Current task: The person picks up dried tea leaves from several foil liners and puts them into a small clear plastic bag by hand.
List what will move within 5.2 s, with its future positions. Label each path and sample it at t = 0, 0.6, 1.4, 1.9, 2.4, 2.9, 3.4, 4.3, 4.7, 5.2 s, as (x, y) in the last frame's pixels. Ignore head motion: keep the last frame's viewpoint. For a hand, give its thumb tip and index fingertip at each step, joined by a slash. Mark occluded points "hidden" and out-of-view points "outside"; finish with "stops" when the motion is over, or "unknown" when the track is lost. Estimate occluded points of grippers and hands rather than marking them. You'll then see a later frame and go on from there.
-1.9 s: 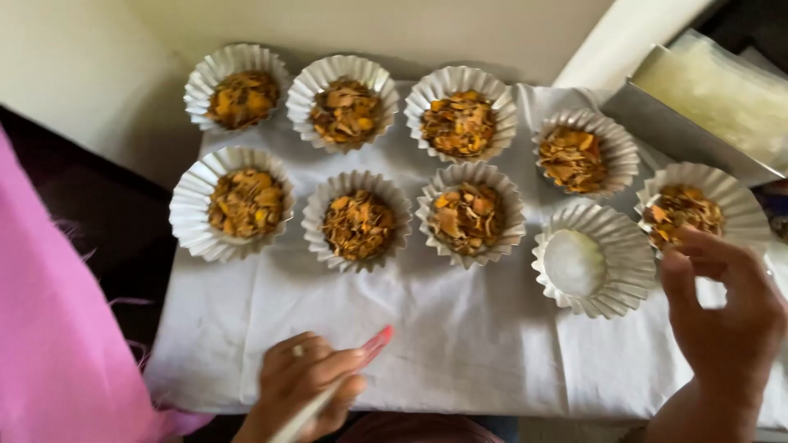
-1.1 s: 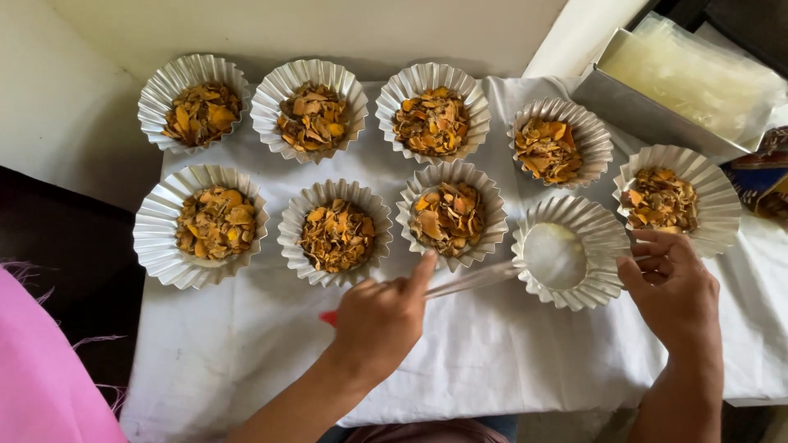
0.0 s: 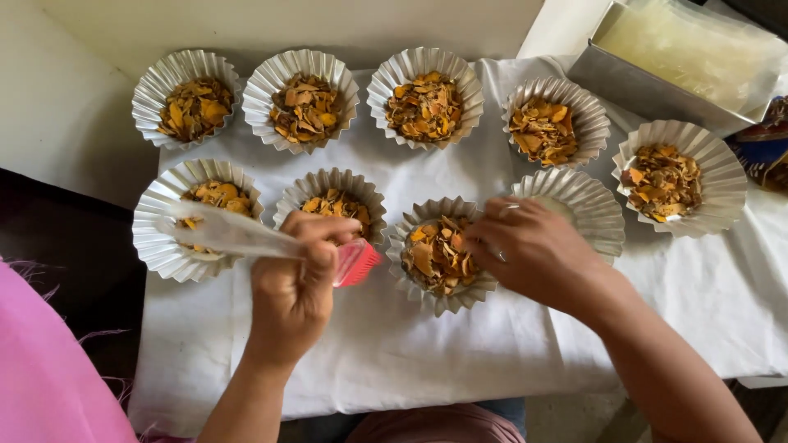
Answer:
red silicone brush with clear handle: (271, 244) (251, 257) (316, 295) (367, 296) (339, 287) (282, 278) (279, 276) (291, 284) (306, 296) (342, 294)
dried orange slice: hidden hidden (460, 230) (461, 232) (538, 192) (546, 244) stops
left hand: (323, 248)/(352, 231) (293, 241)/(316, 221) (362, 274)/(363, 268) (400, 280)/(402, 268) (379, 263)/(379, 246) (329, 246)/(327, 232) (318, 237)/(326, 230) (339, 245)/(342, 237) (348, 261)/(353, 252) (374, 269)/(383, 253)
right hand: (464, 243)/(466, 239) (433, 287)/(440, 267) (475, 229)/(474, 223) (471, 224)/(470, 213) (559, 197)/(561, 183) (552, 213)/(553, 212) (455, 239)/(463, 227) (450, 243)/(449, 234) (463, 242)/(461, 237) (456, 243)/(458, 229)

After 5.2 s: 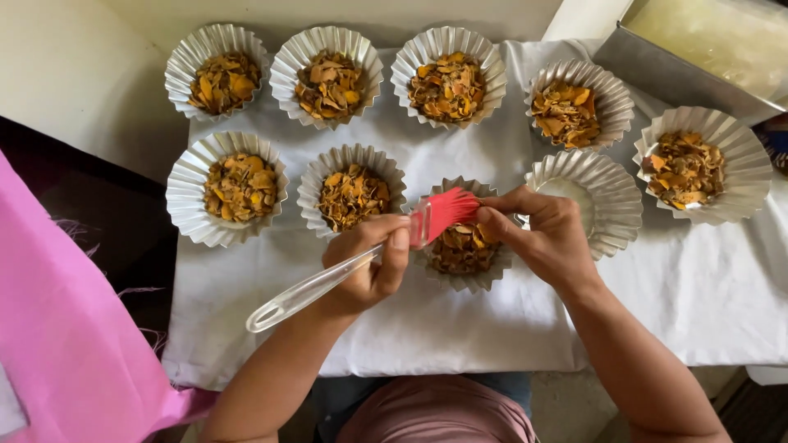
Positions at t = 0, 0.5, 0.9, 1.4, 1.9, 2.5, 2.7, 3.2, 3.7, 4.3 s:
red silicone brush with clear handle: (366, 257) (371, 250) (377, 249) (364, 245) (357, 239) (335, 232) (332, 232) (333, 227) (354, 229) (338, 225)
fluted metal tin: (461, 236) (461, 236) (461, 236) (461, 236) (461, 236) (457, 216) stops
dried orange slice: (475, 207) (480, 197) (486, 196) (488, 189) (577, 193) (583, 211) stops
dried orange slice: hidden hidden hidden hidden hidden hidden hidden hidden (491, 196) (566, 176)
left hand: (397, 235)/(406, 221) (419, 234)/(416, 202) (422, 227)/(435, 199) (411, 217)/(419, 190) (405, 212)/(411, 186) (388, 198)/(395, 174) (386, 197)/(392, 174) (386, 194)/(392, 171) (403, 207)/(415, 186) (388, 200)/(395, 177)
right hand: (475, 217)/(477, 204) (479, 209)/(483, 200) (485, 199)/(482, 192) (499, 192)/(495, 187) (589, 193)/(587, 190) (478, 274)/(484, 260) (488, 263)/(495, 250) (478, 201)/(494, 198) (481, 193)/(477, 194) (570, 174)/(570, 169)

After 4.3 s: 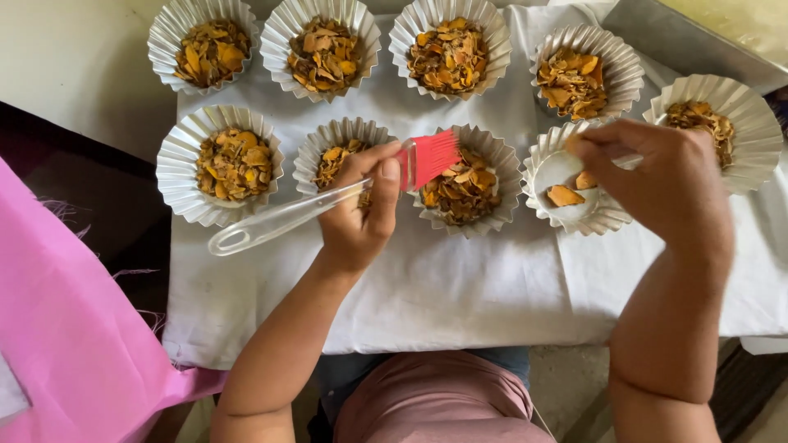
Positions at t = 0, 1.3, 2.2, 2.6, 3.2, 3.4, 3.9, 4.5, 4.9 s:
red silicone brush with clear handle: (339, 197) (368, 225) (341, 202) (339, 204) (411, 228) (388, 249) (375, 221) (363, 214) (398, 217)
dried orange slice: hidden hidden hidden hidden (483, 158) (481, 155) (583, 179) hidden hidden
left hand: (391, 170)/(397, 146) (418, 200)/(423, 174) (396, 177)/(400, 152) (398, 170)/(402, 150) (447, 202)/(450, 188) (434, 211)/(443, 191) (423, 189)/(426, 168) (415, 179)/(419, 160) (433, 194)/(441, 175)
right hand: (578, 143)/(578, 137) (489, 185)/(494, 188) (583, 160)/(598, 160) (458, 215)/(468, 202) (485, 163)/(489, 161) (483, 164)/(490, 160) (585, 183)/(600, 183) (470, 170)/(476, 168) (499, 153)/(492, 155)

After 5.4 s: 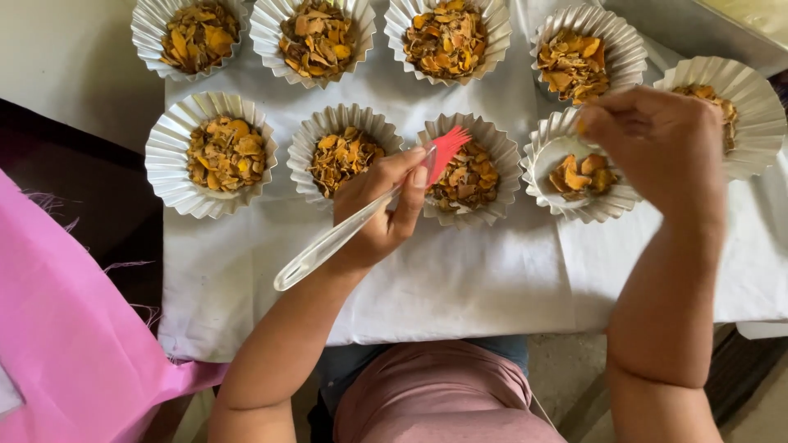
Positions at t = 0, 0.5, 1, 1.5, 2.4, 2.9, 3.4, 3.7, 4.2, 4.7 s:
red silicone brush with clear handle: (376, 207) (350, 204) (359, 168) (377, 199) (345, 180) (343, 177) (346, 182) (371, 198) (356, 190) (341, 184)
left hand: (418, 176)/(419, 155) (403, 171)/(401, 144) (429, 142)/(435, 118) (429, 170)/(436, 150) (401, 153)/(404, 130) (396, 142)/(400, 124) (401, 149)/(407, 131) (423, 162)/(430, 143) (403, 163)/(410, 146) (393, 146)/(397, 130)
right hand: (589, 111)/(592, 107) (489, 166)/(489, 142) (466, 193)/(469, 186) (487, 136)/(476, 131) (567, 140)/(579, 138) (431, 174)/(439, 162) (471, 160)/(463, 148) (486, 136)/(480, 131) (539, 117)/(539, 105) (482, 168)/(483, 156)

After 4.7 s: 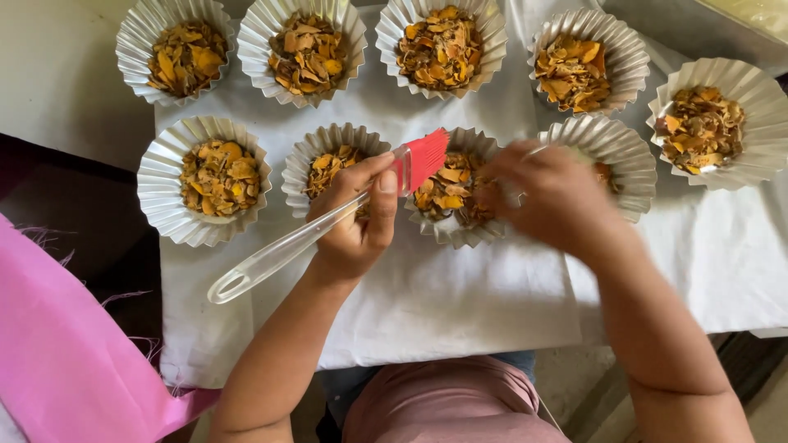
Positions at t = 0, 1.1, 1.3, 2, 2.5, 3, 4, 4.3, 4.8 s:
red silicone brush with clear handle: (332, 218) (366, 221) (338, 219) (334, 232) (339, 229) (373, 245) (336, 225) (341, 223) (372, 216)
dried orange slice: hidden (491, 149) (576, 156) hidden hidden hidden hidden hidden hidden
left hand: (385, 177)/(389, 159) (407, 191)/(414, 175) (389, 181)/(386, 157) (385, 184)/(390, 166) (391, 189)/(395, 167) (424, 202)/(428, 187) (388, 182)/(393, 166) (395, 183)/(400, 169) (418, 195)/(424, 180)
right hand: (480, 186)/(480, 174) (510, 168)/(492, 155) (589, 166)/(582, 147) (445, 185)/(446, 158) (466, 177)/(460, 154) (479, 161)/(476, 121) (445, 203)/(454, 181) (456, 201)/(455, 181) (484, 186)/(479, 163)

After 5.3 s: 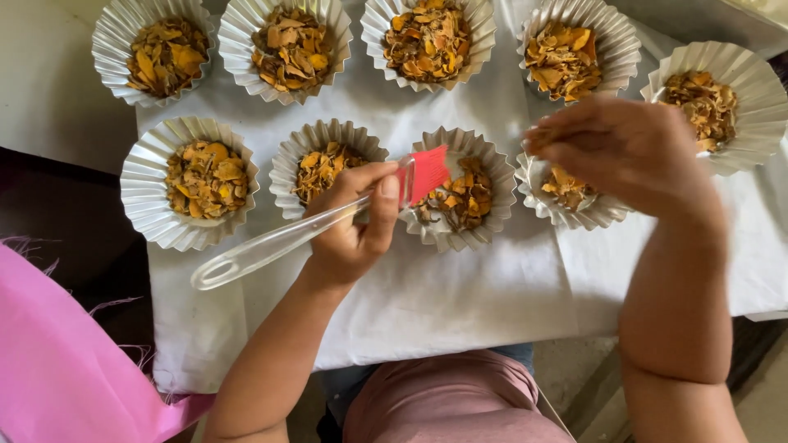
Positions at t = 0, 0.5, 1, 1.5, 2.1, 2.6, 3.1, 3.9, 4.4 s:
red silicone brush with clear handle: (326, 219) (318, 213) (306, 212) (326, 236) (332, 213) (324, 218) (307, 228) (327, 221) (327, 222)
dried orange slice: hidden hidden hidden hidden hidden hidden hidden (456, 158) (570, 168)
left hand: (390, 189)/(393, 167) (383, 185)/(384, 164) (370, 169)/(373, 156) (383, 200)/(391, 180) (390, 184)/(399, 172) (387, 184)/(387, 166) (373, 180)/(379, 168) (387, 188)/(394, 174) (386, 191)/(387, 168)
right hand: (548, 160)/(541, 132) (527, 164)/(527, 144) (438, 202)/(450, 195) (459, 160)/(457, 150) (468, 156)/(470, 145) (565, 164)/(569, 163) (454, 219)/(458, 197) (471, 160)/(472, 151) (579, 173)/(578, 163)

